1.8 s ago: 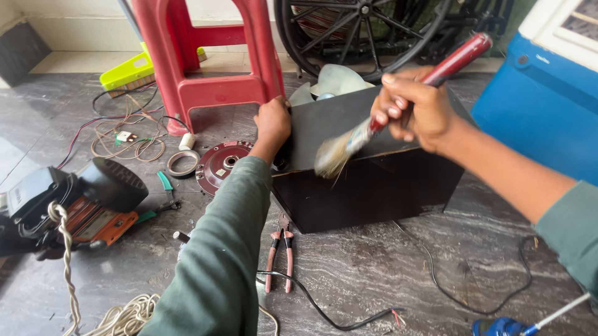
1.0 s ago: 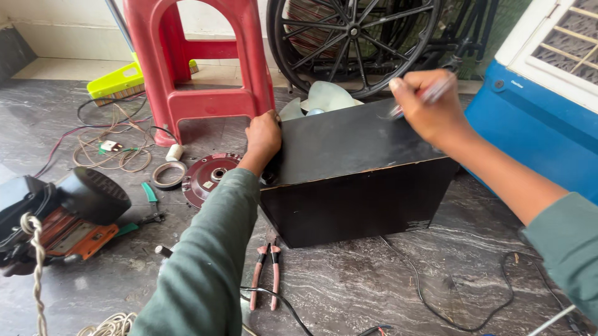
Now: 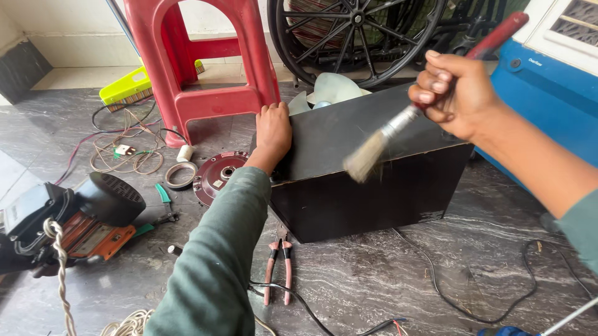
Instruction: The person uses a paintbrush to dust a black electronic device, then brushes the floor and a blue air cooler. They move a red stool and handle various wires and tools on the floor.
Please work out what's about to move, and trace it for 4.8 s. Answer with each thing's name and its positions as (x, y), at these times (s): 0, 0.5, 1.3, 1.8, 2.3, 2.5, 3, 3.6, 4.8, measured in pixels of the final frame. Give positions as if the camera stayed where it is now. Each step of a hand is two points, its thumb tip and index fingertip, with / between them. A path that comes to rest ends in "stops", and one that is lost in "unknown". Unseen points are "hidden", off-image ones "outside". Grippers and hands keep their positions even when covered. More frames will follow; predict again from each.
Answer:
red-handled paintbrush: (428, 100) (428, 78) (435, 108) (447, 122) (440, 106) (426, 109) (466, 98) (451, 109) (530, 63)
black speaker box: (369, 166) (368, 167) (364, 166) (361, 164) (362, 165) (361, 168) (369, 163) (359, 162) (357, 163)
left hand: (285, 119)/(283, 110) (295, 107)/(286, 119) (294, 110)/(285, 118) (295, 109)/(286, 118) (296, 110)/(286, 119) (296, 110)/(285, 118) (301, 109)/(285, 112) (316, 107)/(297, 112) (330, 126)/(307, 119)
right hand: (427, 56)/(448, 80) (406, 51)/(425, 81) (420, 70)/(428, 110) (428, 116)/(420, 120) (430, 67)/(437, 105) (401, 78)/(408, 104) (473, 73)/(487, 82) (439, 103)/(423, 105) (516, 3)/(509, 45)

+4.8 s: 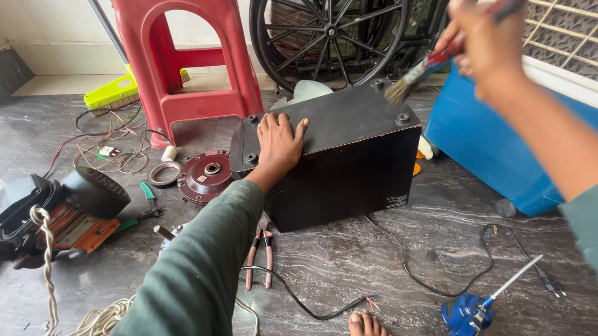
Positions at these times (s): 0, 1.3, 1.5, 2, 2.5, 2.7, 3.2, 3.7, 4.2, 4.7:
red-handled paintbrush: (447, 53) (418, 79) (449, 94) (454, 214) (451, 230) stops
black speaker box: (332, 157) (333, 155) (331, 154) (333, 153) (336, 154) (338, 157) (345, 159) (352, 166) (360, 190) (362, 193)
left hand: (306, 123)/(286, 117) (308, 121)/(287, 117) (303, 119)/(281, 119) (262, 108)/(233, 114) (256, 119)/(246, 112) (255, 115)/(250, 114) (249, 119)/(230, 126) (250, 126)/(242, 140) (256, 145)/(253, 170) (292, 162)/(272, 182)
right hand: (445, 13)/(443, 47) (402, 61)/(406, 76) (408, 80)/(432, 89) (461, 214)/(448, 206) (421, 112)/(426, 127) (422, 112)/(425, 114) (401, 103)/(423, 115) (426, 143)/(449, 147) (432, 191)/(455, 190) (429, 194)/(445, 209)

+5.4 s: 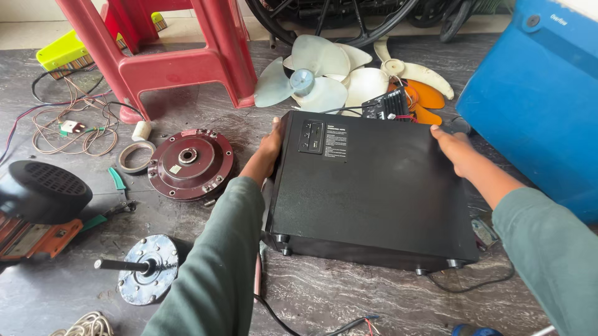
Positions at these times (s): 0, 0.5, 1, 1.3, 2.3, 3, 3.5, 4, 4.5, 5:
black speaker box: (369, 189) (366, 190) (368, 169) (382, 156) (394, 161) stops
left hand: (277, 114)/(273, 137) (268, 133)/(284, 155) (240, 78)/(277, 91) (275, 81)/(284, 84) (348, 103)/(328, 110) (360, 114)/(328, 80) outside/(386, 322) outside/(391, 304) (289, 254)/(290, 262) (274, 235)/(271, 245)
right hand: (431, 122)/(447, 138) (447, 116)/(450, 137) (493, 78)/(480, 113) (523, 111)/(508, 117) (367, 93)/(376, 95) (366, 93)/(377, 95) (363, 93)/(376, 100) (361, 94)/(372, 100) (364, 92)/(375, 96) (337, 107)/(354, 99)

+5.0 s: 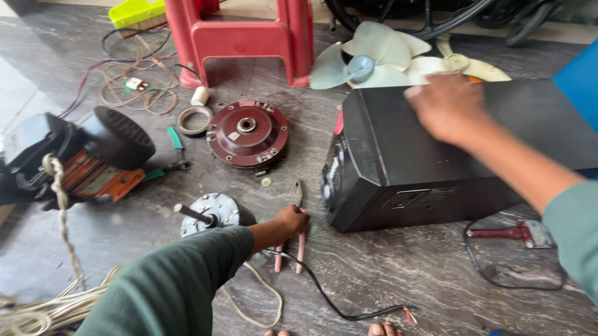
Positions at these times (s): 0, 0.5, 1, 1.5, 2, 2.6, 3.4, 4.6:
red-handled paintbrush: (519, 233) (519, 233) (519, 234) (530, 228) outside (530, 76) (541, 106) (474, 131)
left hand: (308, 216)/(303, 226) (308, 222)/(302, 227) (342, 265)/(330, 269) (325, 245)/(318, 250) (321, 216)/(316, 213) (325, 212)/(323, 199) (326, 213)/(321, 199) (323, 222)/(319, 203)
right hand: (405, 94)/(421, 89) (424, 268)/(403, 241) (477, 252)/(480, 222) (520, 235)/(523, 220) (591, 140)/(581, 135) (561, 76)/(547, 77) (532, 63)/(516, 95) (428, 125)/(451, 142)

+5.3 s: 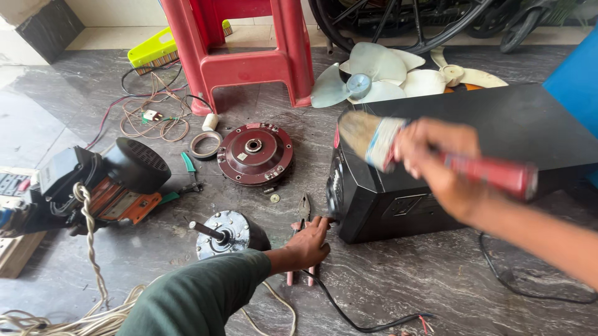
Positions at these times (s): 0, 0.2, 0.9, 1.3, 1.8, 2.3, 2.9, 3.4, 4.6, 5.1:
red-handled paintbrush: (430, 157) (411, 207) (350, 253) (338, 251) (317, 207) (311, 197) (311, 199) (310, 203) (459, 276) (528, 304)
left hand: (326, 246)/(328, 224) (323, 248)/(326, 226) (318, 267)/(318, 258) (304, 276)/(307, 255) (275, 306)/(271, 289) (203, 335)/(191, 331) outside/(240, 331) (271, 311)/(271, 298) (394, 279)/(402, 270) (433, 289)/(443, 278)
right hand: (402, 134)/(406, 156) (375, 215)/(379, 235) (333, 267)/(362, 259) (310, 249)/(308, 236) (287, 198)/(293, 175) (278, 191)/(293, 186) (279, 197)/(291, 192) (276, 202)/(288, 197) (425, 272)/(446, 274) (530, 320)/(522, 300)

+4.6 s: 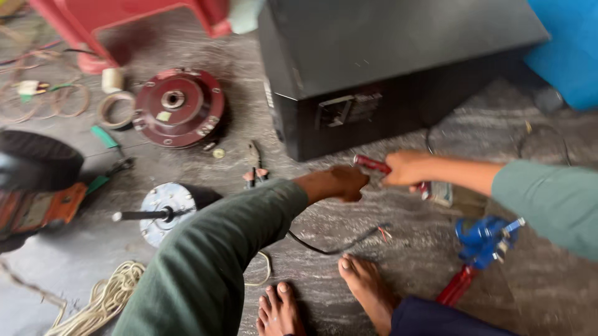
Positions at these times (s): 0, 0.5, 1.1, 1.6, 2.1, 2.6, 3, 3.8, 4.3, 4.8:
red-handled paintbrush: (411, 179) (468, 188) (487, 219) (478, 223) (484, 212) (517, 128) outside (481, 175) (534, 153) (478, 141)
thin black power cord with plug: (528, 135) (528, 135) (528, 135) (528, 135) (528, 135) (528, 135) (528, 135) (538, 134) (575, 128) (565, 126)
left hand: (356, 197)/(362, 186) (391, 195)/(399, 182) (354, 152)/(363, 153) (342, 141)/(348, 143) (352, 173)/(371, 174) (357, 173)/(379, 165) (410, 149)/(433, 138) (353, 138)/(366, 133) (340, 156)/(349, 148) (322, 156)/(329, 149)
right hand: (382, 183)/(400, 180) (470, 201)/(463, 186) (496, 230)/(490, 219) (486, 233)/(482, 219) (476, 226)/(479, 209) (375, 247)/(391, 245) (361, 279)/(360, 271) (363, 293)/(359, 283) stops

